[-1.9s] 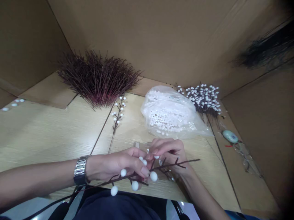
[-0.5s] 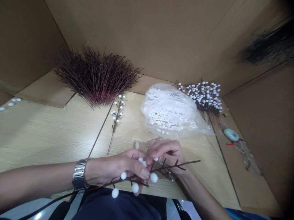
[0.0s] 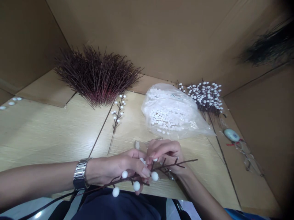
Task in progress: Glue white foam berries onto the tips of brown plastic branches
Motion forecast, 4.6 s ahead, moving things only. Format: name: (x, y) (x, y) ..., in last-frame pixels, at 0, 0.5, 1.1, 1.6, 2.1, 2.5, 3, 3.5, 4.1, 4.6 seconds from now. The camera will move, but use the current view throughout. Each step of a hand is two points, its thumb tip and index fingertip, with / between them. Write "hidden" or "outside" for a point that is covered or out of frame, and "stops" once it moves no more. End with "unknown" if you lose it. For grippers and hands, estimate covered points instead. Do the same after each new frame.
brown branch with white berries: (136, 176) (135, 181) (125, 149) (122, 156) (130, 165) (142, 179) (140, 174) (136, 159) (130, 168) (140, 164)
white foam berry: (155, 159) (156, 160) (137, 117) (137, 121) (144, 132) (147, 146) (139, 145) (135, 139) (131, 143) (136, 146)
white foam berry: hidden hidden hidden hidden hidden hidden hidden hidden (165, 153) (160, 148)
left hand: (151, 177)/(152, 174) (155, 179)/(149, 176) (144, 130)/(135, 137) (144, 135)/(133, 140) (152, 151)/(135, 152) (155, 161)/(144, 155) (151, 150)/(148, 148) (150, 144)/(142, 147) (146, 150)/(138, 151) (151, 155)/(146, 155)
right hand: (155, 161)/(153, 158) (158, 134)/(154, 132) (154, 114)/(157, 111) (153, 112)/(156, 110) (183, 129)/(174, 125) (208, 133)/(194, 140) (178, 128)/(173, 134) (198, 130)/(194, 124) (164, 153)/(165, 151) (160, 150)/(156, 144)

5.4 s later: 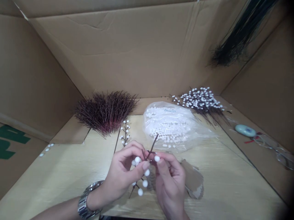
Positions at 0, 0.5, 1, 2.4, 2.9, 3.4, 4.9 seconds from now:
brown branch with white berries: (142, 174) (141, 174) (141, 174) (142, 176) (137, 176) stops
white foam berry: (137, 160) (137, 161) (137, 161) (141, 156) (139, 156) (141, 155) (141, 161)
left hand: (149, 162)/(146, 165) (150, 163)/(147, 164) (150, 163)/(147, 165) (152, 159)/(147, 165) (150, 157)/(142, 164) (151, 156)/(143, 160) (149, 162)/(143, 165)
right hand: (157, 159)/(155, 156) (159, 157)/(156, 155) (159, 158)/(155, 155) (169, 139)/(165, 138) (163, 131)/(166, 129) (164, 129)/(167, 126) (155, 158)/(153, 155)

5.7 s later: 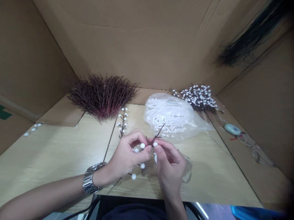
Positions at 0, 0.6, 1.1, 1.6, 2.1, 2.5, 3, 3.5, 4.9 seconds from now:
brown branch with white berries: (137, 161) (137, 161) (145, 163) (141, 157) (146, 165) (145, 163) (144, 167) (140, 166) (139, 168)
white foam berry: (142, 145) (143, 145) (147, 145) (143, 142) (147, 149) hidden hidden hidden hidden
white foam berry: hidden hidden (158, 145) (155, 142) (160, 150) (161, 152) (153, 152) hidden hidden
white foam berry: (155, 145) (156, 144) (162, 149) (159, 144) (163, 151) (164, 152) (157, 152) (154, 150) hidden
white foam berry: hidden hidden hidden hidden hidden hidden hidden (164, 144) (158, 148)
left hand: (152, 147)/(145, 149) (153, 147)/(147, 149) (158, 150)/(152, 153) (155, 144)/(144, 149) (161, 152)/(149, 154) (157, 146)/(158, 144) (155, 145)/(152, 148) (153, 145)/(150, 147) (153, 147)/(153, 147)
right hand: (154, 146)/(156, 142) (159, 145)/(157, 140) (165, 119)/(165, 118) (170, 120)/(166, 120) (174, 134)/(169, 135) (171, 133)/(169, 139) (159, 134)/(158, 138) (164, 147)/(165, 142) (159, 151)/(159, 148)

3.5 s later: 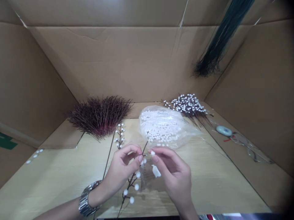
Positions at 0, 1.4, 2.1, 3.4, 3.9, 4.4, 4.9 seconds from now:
brown branch with white berries: (133, 177) (133, 180) (132, 178) (140, 184) (140, 182) (142, 191) (149, 188)
white foam berry: (153, 153) (147, 158) (148, 155) (157, 165) (157, 163) (161, 175) (164, 170)
white foam berry: hidden hidden hidden hidden (162, 137) (157, 154) (159, 152)
left hand: (144, 156)/(142, 158) (145, 158)/(144, 158) (145, 156)/(144, 156) (153, 165)/(150, 167) (153, 163)/(150, 165) (157, 176)/(153, 177) (157, 177)/(157, 175)
right hand: (153, 157)/(153, 152) (150, 161)/(146, 157) (150, 160)/(147, 152) (153, 129)/(154, 128) (160, 136)/(158, 137) (155, 159)/(153, 158) (157, 159)/(153, 154)

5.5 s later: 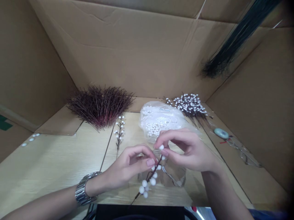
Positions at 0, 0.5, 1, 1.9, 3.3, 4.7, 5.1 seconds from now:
brown branch with white berries: (149, 177) (148, 175) (146, 172) (144, 172) (144, 176) (148, 178) (146, 164)
white foam berry: (164, 158) (153, 151) (150, 149) (148, 150) (147, 152) (153, 159) (145, 136)
white foam berry: (162, 147) (160, 146) (160, 141) (162, 155) (155, 159) (158, 165) (150, 141)
left hand: (155, 160)/(155, 166) (157, 165)/(156, 158) (154, 159)/(151, 158) (152, 159)/(148, 161) (151, 160)/(147, 162) (158, 167)/(151, 169) (149, 144)/(147, 145)
right hand: (161, 151)/(155, 151) (159, 150)/(153, 150) (160, 146)/(153, 140) (161, 158)/(163, 150) (155, 163)/(156, 156) (155, 159)/(153, 158) (168, 147)/(161, 139)

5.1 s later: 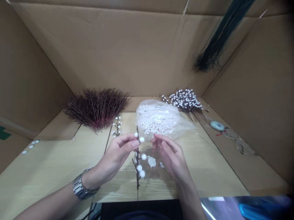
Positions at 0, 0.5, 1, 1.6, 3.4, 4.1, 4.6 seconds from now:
brown branch with white berries: (138, 161) (189, 167) (196, 135) (146, 137) (127, 147) (138, 150) (137, 148)
brown branch with white berries: (117, 130) (117, 130) (117, 130) (117, 130) (114, 157) (118, 159) (118, 156)
white foam berry: (142, 139) (167, 113) (195, 95) hidden hidden hidden hidden
left hand: (140, 141)/(140, 143) (179, 115)/(164, 130) (225, 105)/(223, 110) (112, 161)/(111, 159) (123, 179)/(117, 170) (126, 182)/(121, 172) (125, 181)/(122, 172)
right hand: (161, 143)/(155, 136) (161, 186)/(156, 178) (222, 192)/(212, 195) (160, 165)/(160, 174) (133, 175)/(130, 178) (144, 183)/(141, 184) (143, 180)/(140, 182)

